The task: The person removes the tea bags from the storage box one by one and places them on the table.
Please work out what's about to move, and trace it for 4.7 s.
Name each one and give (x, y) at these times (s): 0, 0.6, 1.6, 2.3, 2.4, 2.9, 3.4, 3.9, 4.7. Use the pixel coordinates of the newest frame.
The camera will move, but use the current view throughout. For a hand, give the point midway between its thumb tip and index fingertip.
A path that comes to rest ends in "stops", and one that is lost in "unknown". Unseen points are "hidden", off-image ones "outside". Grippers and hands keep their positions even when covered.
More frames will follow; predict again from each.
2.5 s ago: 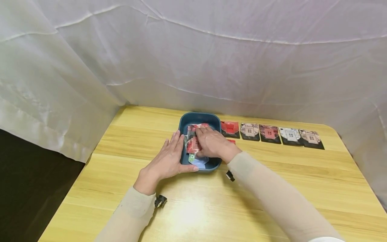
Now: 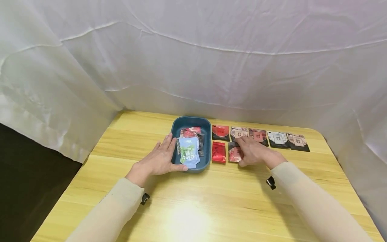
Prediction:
light blue tea pouch: (189, 153) (189, 153) (186, 154) (184, 152) (184, 153) (182, 152) (183, 145) (182, 145) (191, 136)
right hand: (238, 151) (237, 150) (190, 148) (192, 147) (191, 145) (187, 148) (190, 146) (187, 144) (199, 138)

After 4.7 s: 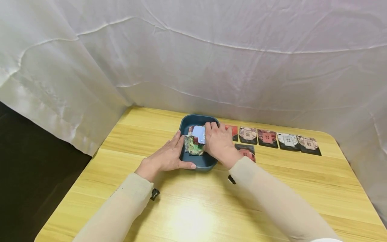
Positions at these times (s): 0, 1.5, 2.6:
light blue tea pouch: (200, 135) (269, 162) (270, 153)
right hand: (207, 137) (272, 153) (225, 136)

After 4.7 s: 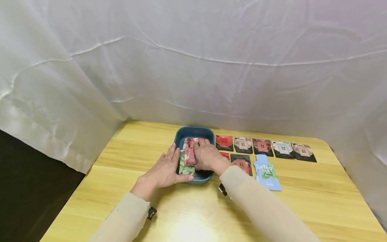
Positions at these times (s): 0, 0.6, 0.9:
crimson and black tea bag: (192, 157) (197, 145) (210, 148)
right hand: (195, 156) (201, 147) (214, 149)

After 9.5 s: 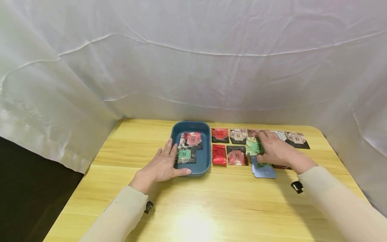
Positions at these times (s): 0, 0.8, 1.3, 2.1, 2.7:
light green and black tea bag: (255, 146) (298, 149) (308, 158) (303, 157) (308, 159)
right hand: (257, 146) (301, 150) (312, 157) (304, 154) (240, 137)

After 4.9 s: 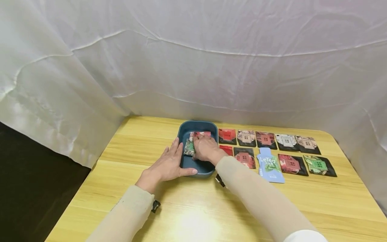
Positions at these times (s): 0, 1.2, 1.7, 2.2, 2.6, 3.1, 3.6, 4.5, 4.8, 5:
teal green and black tea bag: (190, 147) (218, 143) (230, 164) (226, 181) (225, 180) (224, 181) (223, 184) stops
right hand: (194, 147) (220, 142) (233, 164) (229, 181) (227, 181) (226, 180) (224, 162) (195, 148) (197, 151) (199, 161)

